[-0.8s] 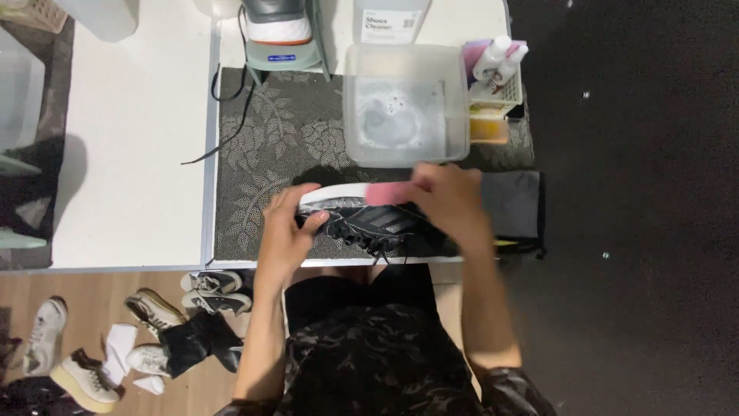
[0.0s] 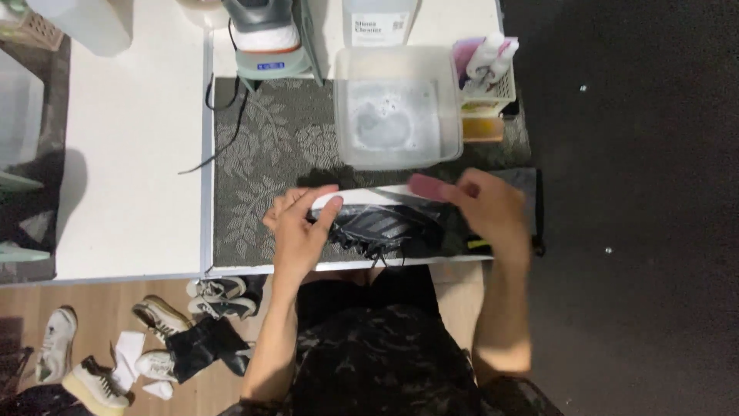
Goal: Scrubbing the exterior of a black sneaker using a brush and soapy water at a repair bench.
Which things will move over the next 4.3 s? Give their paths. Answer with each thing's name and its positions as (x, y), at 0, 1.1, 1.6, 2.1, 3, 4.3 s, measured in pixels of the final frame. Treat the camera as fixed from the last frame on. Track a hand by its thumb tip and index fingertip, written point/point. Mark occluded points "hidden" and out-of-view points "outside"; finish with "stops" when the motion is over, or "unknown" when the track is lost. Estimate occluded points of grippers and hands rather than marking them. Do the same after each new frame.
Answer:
pink scrub brush: (432, 188) (433, 198) (457, 200) (472, 212) (424, 223) (419, 211)
left hand: (342, 201)/(338, 190) (341, 200)/(337, 192) (343, 201)/(337, 193) (381, 246)/(385, 253) (381, 231)/(421, 227) (364, 236)/(417, 215)
right hand: (428, 187)/(449, 202) (428, 215)/(428, 213) (444, 226)/(446, 219) (472, 228)/(480, 214) (433, 238)/(442, 219) (426, 241)/(435, 226)

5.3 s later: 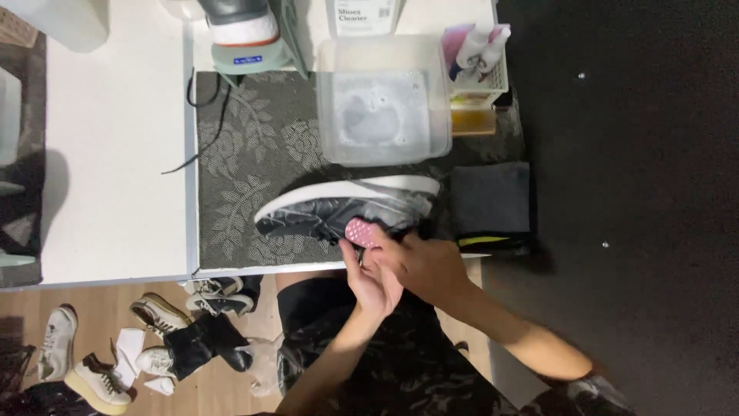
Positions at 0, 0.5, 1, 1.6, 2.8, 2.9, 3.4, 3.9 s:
black sneaker with white sole: (346, 209) (347, 210) (346, 212) (291, 230) (273, 189) (280, 197) (292, 192) (284, 185)
pink scrub brush: (364, 235) (354, 230) (374, 187) (365, 215) (279, 255) (299, 222) (298, 209) (302, 185)
left hand: (337, 243)/(382, 215) (338, 247)/(389, 224) (370, 229)/(398, 214) (304, 278)/(290, 265) (244, 243)/(268, 228) (241, 244)/(272, 230) (231, 249)/(272, 221) (212, 246)/(251, 212)
right hand: (396, 244)/(408, 242) (371, 220)/(383, 204) (382, 202)/(379, 187) (376, 233)/(372, 215) (316, 246)/(301, 228) (312, 248)/(299, 229) (313, 244)/(297, 226) (317, 210)/(309, 184)

